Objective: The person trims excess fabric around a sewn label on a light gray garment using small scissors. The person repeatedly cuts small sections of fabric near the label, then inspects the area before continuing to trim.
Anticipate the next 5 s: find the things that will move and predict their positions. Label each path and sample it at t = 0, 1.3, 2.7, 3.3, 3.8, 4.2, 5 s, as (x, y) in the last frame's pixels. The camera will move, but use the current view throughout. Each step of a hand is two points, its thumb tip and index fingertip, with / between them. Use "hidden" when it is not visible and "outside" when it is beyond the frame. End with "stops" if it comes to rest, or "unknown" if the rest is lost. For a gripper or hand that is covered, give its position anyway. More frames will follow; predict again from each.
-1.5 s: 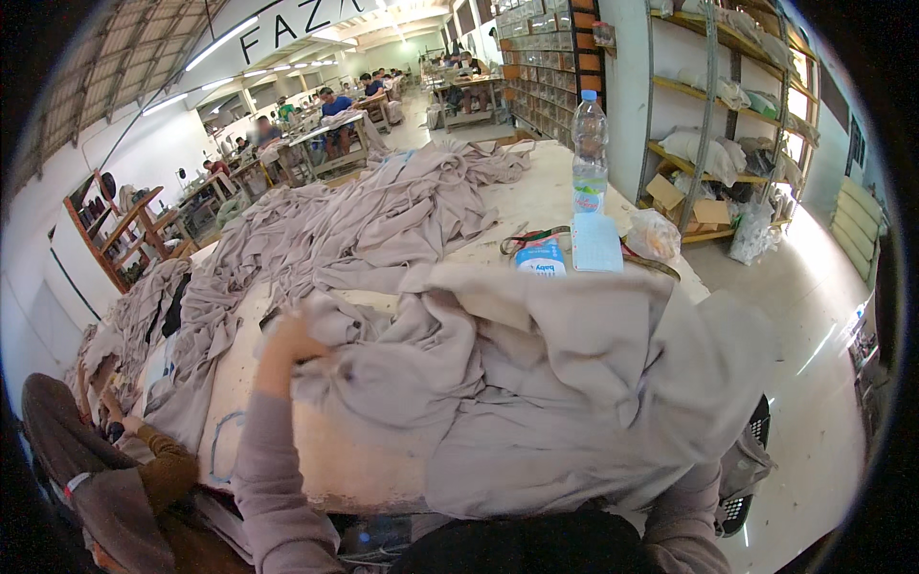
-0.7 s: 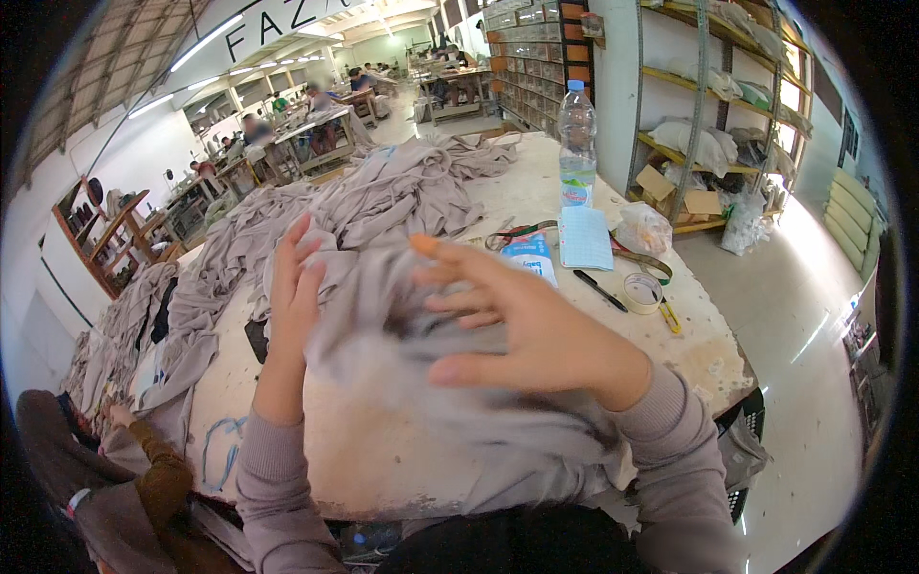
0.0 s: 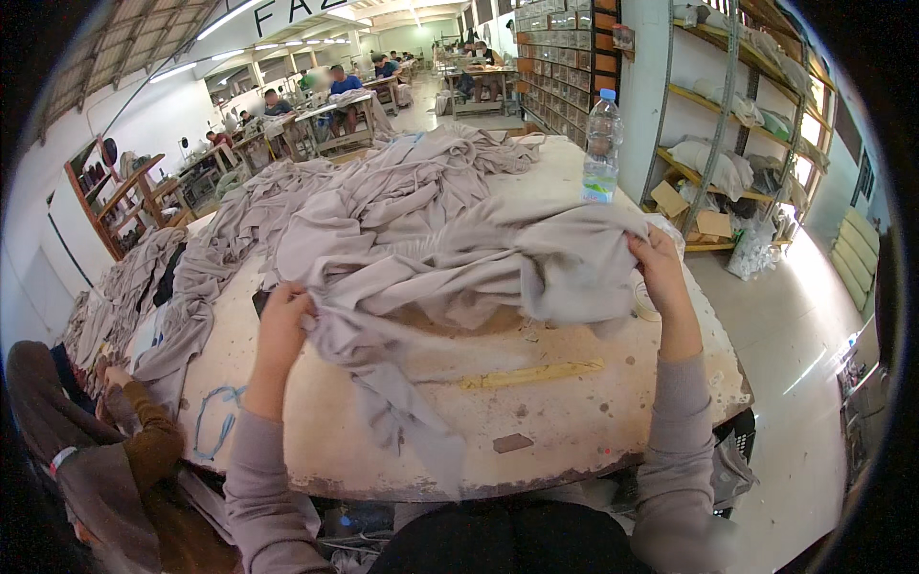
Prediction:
light gray garment with label: (452, 280) (441, 322) (436, 327) (440, 324) (431, 322) (434, 328) (447, 331)
left hand: (310, 319)/(314, 314) (418, 373)/(413, 381) (410, 377)/(401, 376) (385, 384)/(380, 394) (386, 380)/(378, 390) (413, 376)/(405, 382) (442, 383)/(439, 359)
right hand: (609, 266)/(607, 239) (567, 344)/(561, 316) (575, 349)/(566, 297) (580, 352)/(589, 348) (585, 352)/(591, 350) (560, 339)/(560, 319) (533, 352)/(531, 321)

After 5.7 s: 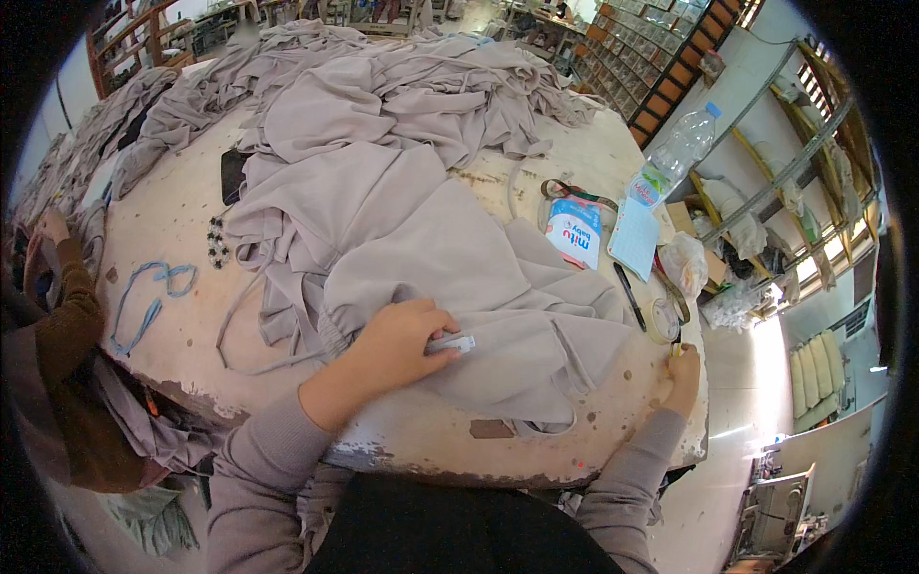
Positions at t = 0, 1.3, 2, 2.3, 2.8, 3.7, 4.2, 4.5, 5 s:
small yellow-handled scissors: (676, 347) (519, 391) (517, 390) (517, 391) (515, 385) (585, 347) (535, 361) (523, 377) (519, 379)
left hand: (453, 351)/(450, 332) (483, 371)/(487, 364) (483, 374)/(486, 368) (483, 373)/(486, 368) (482, 372)/(486, 368) (482, 372)/(483, 365) (480, 365)/(486, 353) (481, 369)/(487, 356) (481, 373)/(486, 359)
right hand: (670, 356)/(680, 348) (509, 401)/(518, 389) (510, 399)/(516, 388) (509, 400)/(517, 390) (504, 398)/(512, 387) (568, 352)/(561, 351) (529, 361)/(527, 355) (512, 385)/(519, 375) (506, 387)/(516, 379)

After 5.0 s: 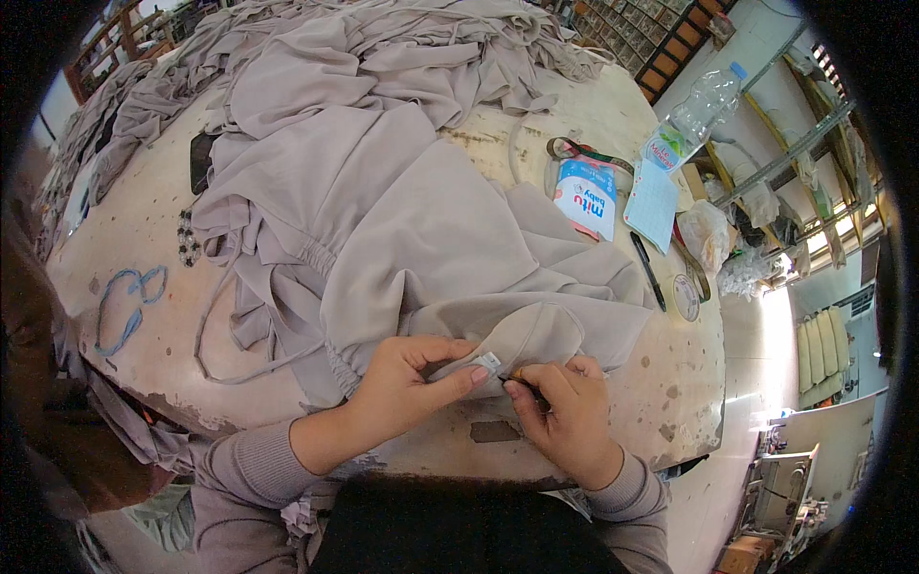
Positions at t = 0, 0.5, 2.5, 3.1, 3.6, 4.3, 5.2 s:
small yellow-handled scissors: (526, 385) (525, 387) (585, 396) (577, 388) (544, 393) (531, 393) (530, 392)
right hand: (510, 390)/(522, 382) (511, 392)/(520, 383) (545, 386)/(552, 372) (541, 390)/(543, 367) (521, 399)/(531, 388) (514, 398)/(526, 387) (511, 397)/(525, 388)

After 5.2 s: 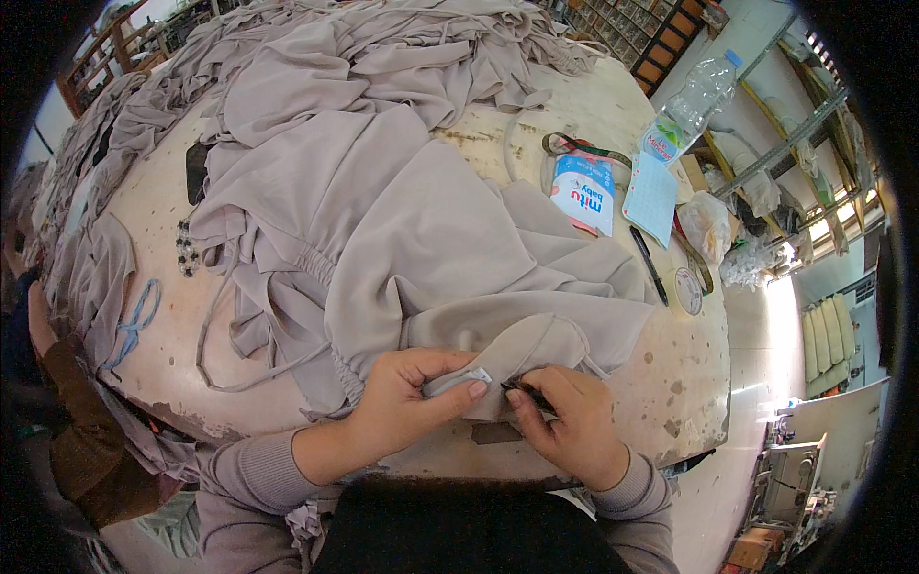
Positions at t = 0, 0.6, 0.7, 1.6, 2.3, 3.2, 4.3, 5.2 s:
small yellow-handled scissors: (530, 393) (595, 366) (586, 376) (565, 408) (535, 390) (533, 384) (529, 379) (557, 377)
right hand: (510, 398)/(524, 389) (566, 364)/(561, 366) (557, 374)/(558, 371) (521, 399)/(526, 381) (522, 396)/(530, 381) (523, 385)/(538, 374) (515, 381)/(529, 366) (580, 342)/(559, 348)

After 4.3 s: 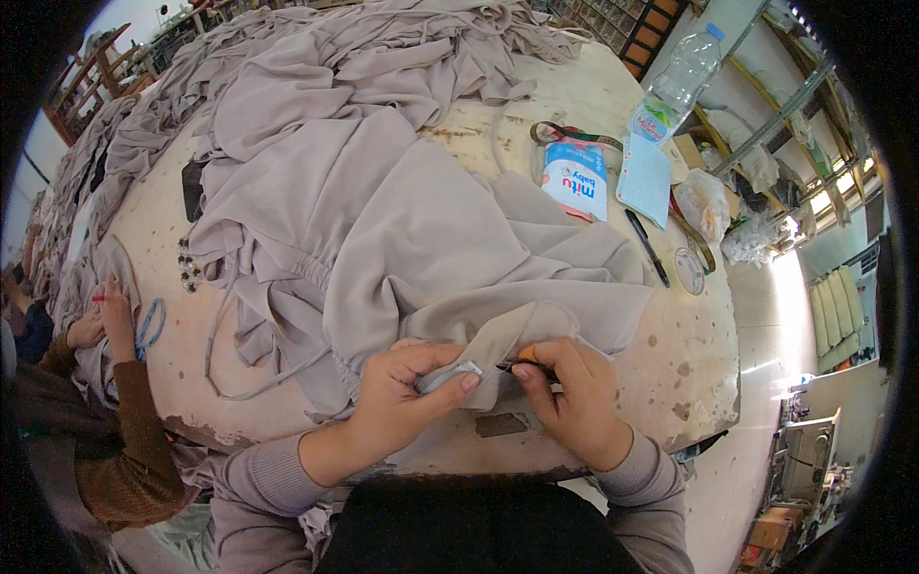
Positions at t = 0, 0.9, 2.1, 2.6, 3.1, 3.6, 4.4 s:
small yellow-handled scissors: (527, 369) (555, 366) (582, 325) (629, 319) (623, 330) (571, 362) (563, 369)
left hand: (473, 383)/(473, 356) (472, 386)/(474, 363) (472, 385)/(475, 360) (464, 369)/(468, 354) (466, 380)/(465, 361) (471, 392)/(480, 381) (482, 411)/(494, 393)
right hand: (513, 372)/(526, 356) (575, 329)/(555, 337) (557, 325)/(559, 314) (591, 306)/(591, 318) (579, 318)/(582, 334) (523, 356)/(521, 348) (515, 368)/(519, 367)

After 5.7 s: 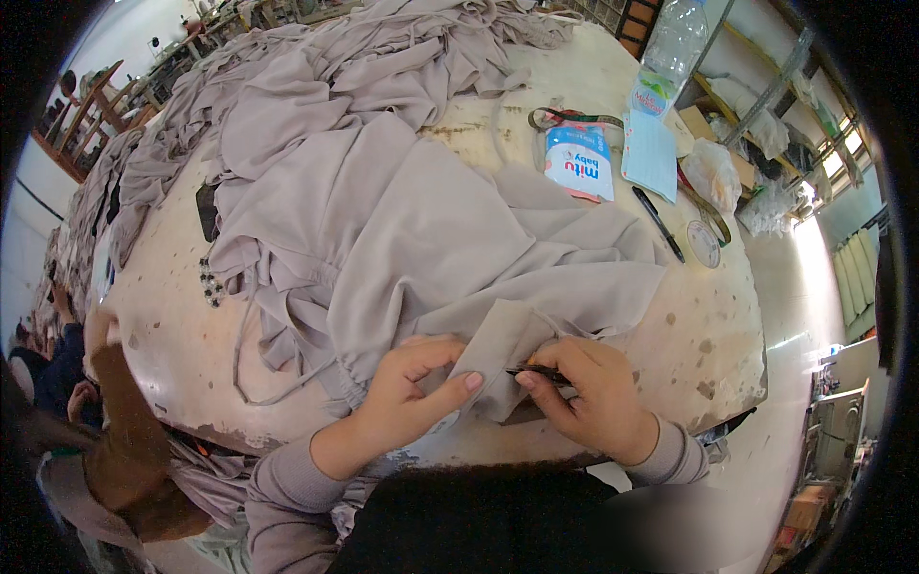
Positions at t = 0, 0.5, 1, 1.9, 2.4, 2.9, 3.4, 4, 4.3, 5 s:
light gray garment with label: (431, 255) (437, 253) (439, 253) (430, 259) (416, 264) (412, 268) (428, 259) stops
small yellow-handled scissors: (537, 373) (532, 378) (529, 374) (532, 381) (525, 391) (584, 349) (537, 378) stops
left hand: (480, 379)/(483, 374) (482, 385)/(478, 381) (480, 385)/(479, 382) (486, 382)/(481, 387) (491, 396)/(469, 405) (482, 385)/(476, 387) (481, 396)/(481, 393) stops
right hand: (523, 381)/(539, 367) (518, 385)/(536, 372) (517, 386)/(535, 373) (504, 392)/(515, 388) (527, 387)/(524, 390) (562, 349)/(565, 349) (517, 390)/(536, 376) (515, 390)/(534, 377) (514, 389)/(532, 375) (511, 386)/(523, 377)

